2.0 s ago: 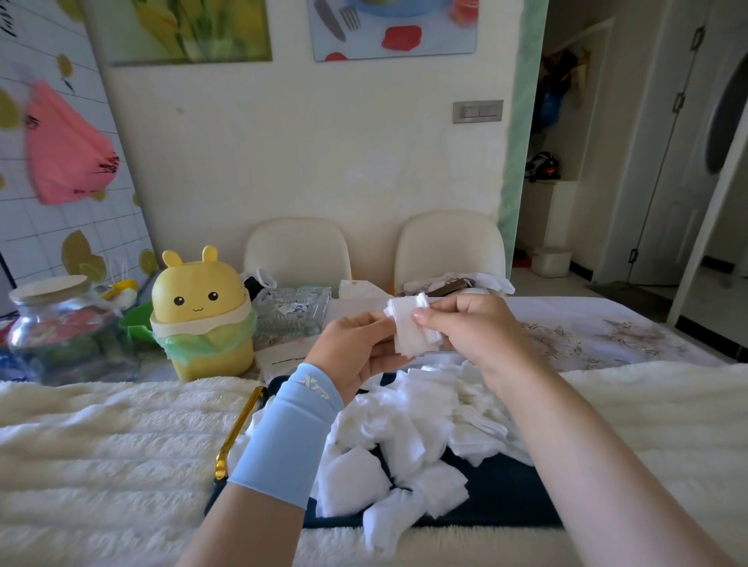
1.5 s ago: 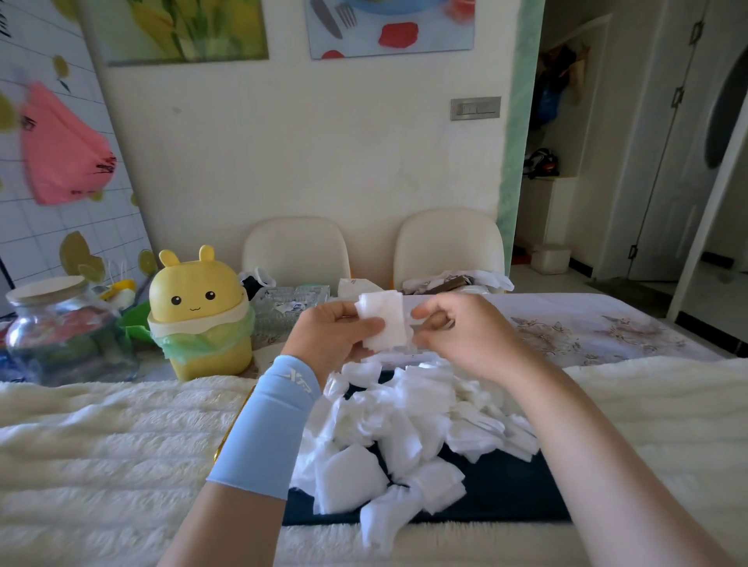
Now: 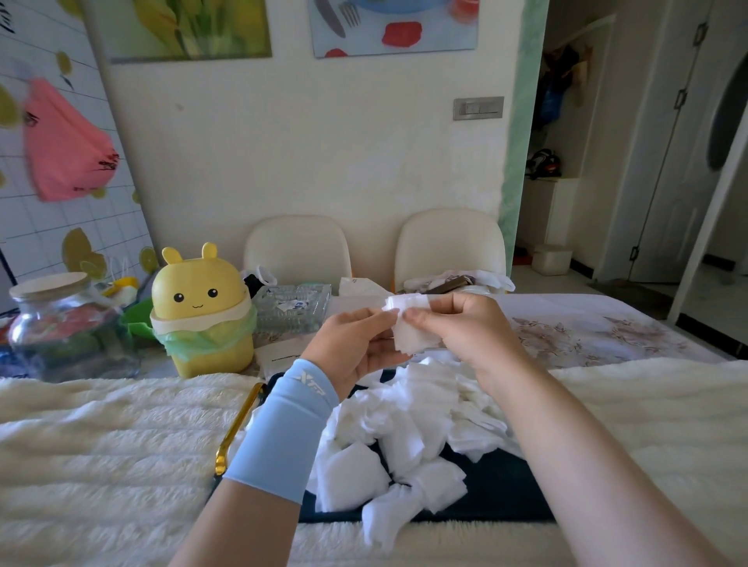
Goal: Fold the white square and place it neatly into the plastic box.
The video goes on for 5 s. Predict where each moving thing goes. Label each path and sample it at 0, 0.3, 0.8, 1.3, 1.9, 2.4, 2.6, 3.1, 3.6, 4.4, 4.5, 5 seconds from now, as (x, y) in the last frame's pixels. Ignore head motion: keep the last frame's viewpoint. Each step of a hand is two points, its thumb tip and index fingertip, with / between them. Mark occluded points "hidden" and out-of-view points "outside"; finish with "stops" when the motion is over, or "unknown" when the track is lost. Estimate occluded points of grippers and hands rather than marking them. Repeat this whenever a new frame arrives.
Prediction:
stack of white cotton squares: (411, 326) (409, 325) (383, 323) (387, 324) (407, 324) (405, 324) (400, 323) (409, 322) (371, 315) (395, 325) (405, 327) (403, 328)
white cotton square: hidden hidden hidden (426, 323) (426, 323) (416, 316) (420, 324) (412, 317) hidden hidden hidden hidden
left hand: (393, 316)/(404, 324) (408, 326)/(408, 318) (382, 325)/(379, 319) (378, 316)/(381, 322) (406, 310)/(408, 320) (405, 316)/(403, 316) (401, 316)/(399, 314) (391, 310)/(406, 319) (372, 323)/(369, 313) (391, 309)/(397, 314) (414, 316)/(410, 319) (397, 313)/(405, 323)
right hand: (404, 307)/(417, 308) (404, 306)/(413, 298) (418, 377)/(415, 378) (425, 326)/(408, 315) (411, 333)/(411, 316) (400, 323)/(405, 309) (422, 317)/(420, 312) (408, 306)/(422, 309) (424, 358)/(400, 346) (416, 308)/(412, 321) (414, 309)/(416, 323) (430, 289)/(431, 308)

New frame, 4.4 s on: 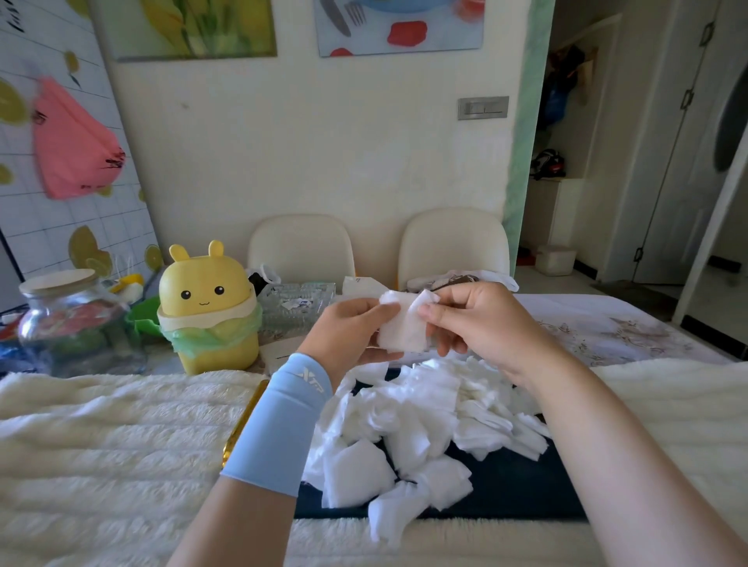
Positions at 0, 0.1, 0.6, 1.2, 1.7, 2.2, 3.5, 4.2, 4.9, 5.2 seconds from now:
stack of white cotton squares: (401, 324) (411, 326) (410, 326) (418, 325) (415, 335) (421, 333) (416, 328) (420, 334) (431, 282) (437, 319)
white cotton square: (418, 316) (420, 319) (419, 316) (419, 322) (403, 316) (422, 330) hidden hidden hidden hidden
left hand: (398, 307)/(403, 312) (421, 315)/(416, 317) (403, 311)/(411, 321) (410, 311)/(415, 318) (397, 320)/(416, 321) (414, 314)/(422, 330) (394, 322)/(401, 323) (414, 351)/(415, 329) (404, 286)/(404, 273) (425, 321)/(420, 318)
right hand: (422, 306)/(419, 320) (420, 308)/(422, 322) (437, 287)/(438, 307) (431, 300)/(434, 310) (422, 302)/(427, 312) (436, 310)/(439, 322) (414, 313)/(426, 316) (424, 321)/(424, 303) (434, 280)/(438, 278) (436, 319)/(449, 310)

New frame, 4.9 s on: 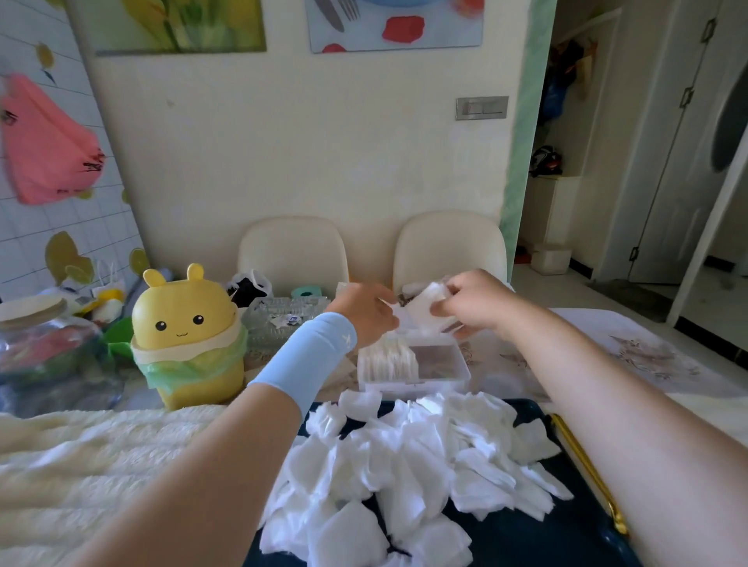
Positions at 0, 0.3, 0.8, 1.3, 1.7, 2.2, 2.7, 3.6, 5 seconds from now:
stack of white cotton squares: (428, 311) (434, 347) (413, 360) stops
stack of white cotton squares: hidden hidden hidden hidden hidden hidden (495, 392) (431, 370) (373, 382)
left hand: (398, 317)/(398, 301) (421, 350)/(416, 344) (405, 351)/(398, 346) (422, 360)/(406, 331) (418, 347)/(412, 321) (456, 417)/(458, 400) (454, 390)/(453, 401) (417, 364)/(428, 368) (356, 377)/(368, 385)
right hand: (431, 310)/(436, 307) (433, 348)/(446, 337) (408, 346)/(425, 356) (425, 347)/(421, 357) (448, 340)/(437, 349) (493, 428)/(456, 391) (486, 401)/(486, 391) (477, 415)/(477, 407) (418, 452)/(409, 445)

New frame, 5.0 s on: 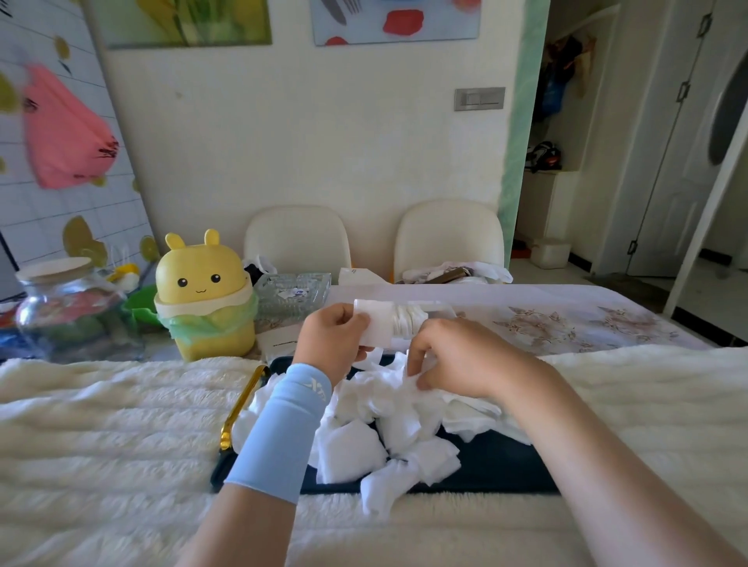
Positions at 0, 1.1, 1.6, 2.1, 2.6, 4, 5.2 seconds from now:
stack of white cotton squares: (374, 323) (370, 319) (402, 322) (398, 323) (329, 308) (398, 315) (398, 327)
white cotton square: hidden (429, 330) (408, 316) hidden hidden hidden hidden
left hand: (360, 318)/(370, 326) (354, 317)/(370, 319) (390, 322)/(411, 322) (398, 317)/(400, 324) (325, 309)/(327, 314) (384, 295)/(407, 311) (388, 320)/(398, 323)
right hand: (414, 382)/(406, 375) (427, 319)/(429, 328) (406, 316)/(410, 312) (394, 318)/(403, 284) (392, 349)/(372, 355) (407, 291)/(400, 273) (404, 316)/(397, 314)

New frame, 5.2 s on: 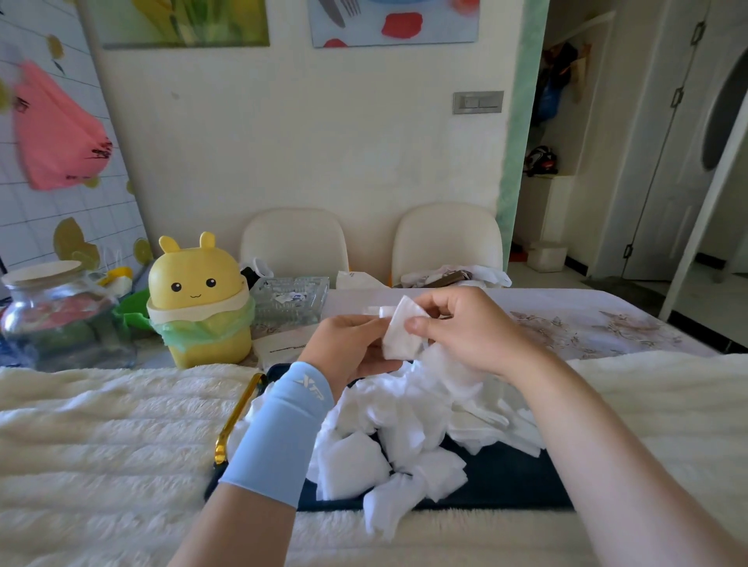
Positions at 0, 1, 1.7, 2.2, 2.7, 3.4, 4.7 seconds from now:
stack of white cotton squares: (401, 334) (371, 330) (404, 322) (395, 322) (404, 331) (408, 330) (388, 329)
white cotton square: hidden (427, 343) (410, 318) (420, 291) (410, 320) (412, 325) hidden
left hand: (390, 326)/(401, 329) (364, 323)/(367, 330) (384, 308)/(402, 320) (373, 307)/(387, 317) (387, 310)/(402, 322) (389, 313)/(405, 325) (381, 310)/(381, 323)
right hand: (407, 322)/(400, 321) (426, 342)/(421, 336) (401, 320)/(413, 296) (419, 290)/(429, 274) (401, 316)/(398, 295) (405, 324)/(405, 285) (422, 363)/(434, 356)

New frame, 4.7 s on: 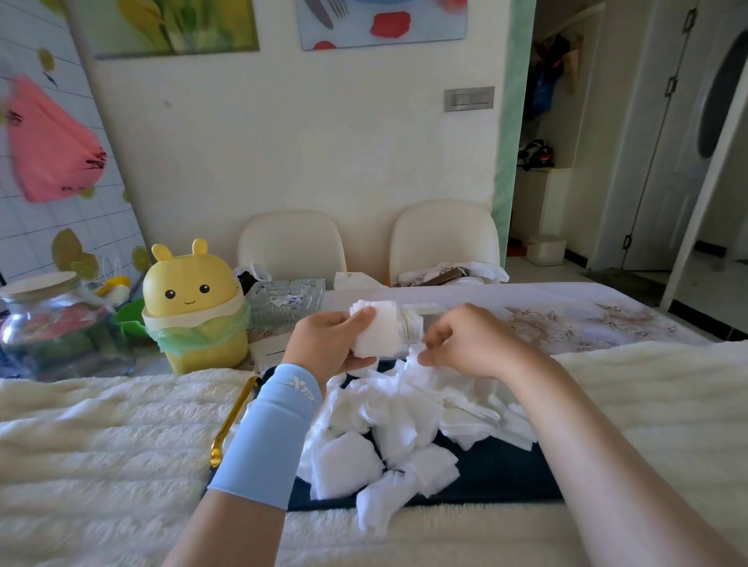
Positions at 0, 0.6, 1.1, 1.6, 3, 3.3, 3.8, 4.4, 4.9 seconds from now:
stack of white cotton squares: (379, 329) (369, 326) (378, 319) (385, 326) (336, 319) (338, 319) (340, 320) (365, 323) (387, 329)
white cotton square: (422, 364) (396, 314) (404, 319) (414, 305) hidden hidden hidden hidden hidden
white cotton square: hidden hidden hidden hidden hidden hidden (374, 364) (395, 317) (394, 323)
left hand: (371, 310)/(372, 323) (369, 305)/(377, 319) (395, 324)/(391, 317) (396, 325)/(396, 328) (336, 325)/(337, 323) (338, 326)/(338, 324) (339, 327)/(339, 326) (363, 313)/(364, 319) (378, 319)/(391, 329)
right hand: (413, 361)/(426, 354) (405, 315)/(396, 283) (394, 304)/(390, 284) (411, 278)/(414, 259) (401, 387)/(365, 384) (377, 354)/(370, 360) (386, 367)/(366, 340) (398, 326)/(393, 311) (403, 329)/(394, 311)

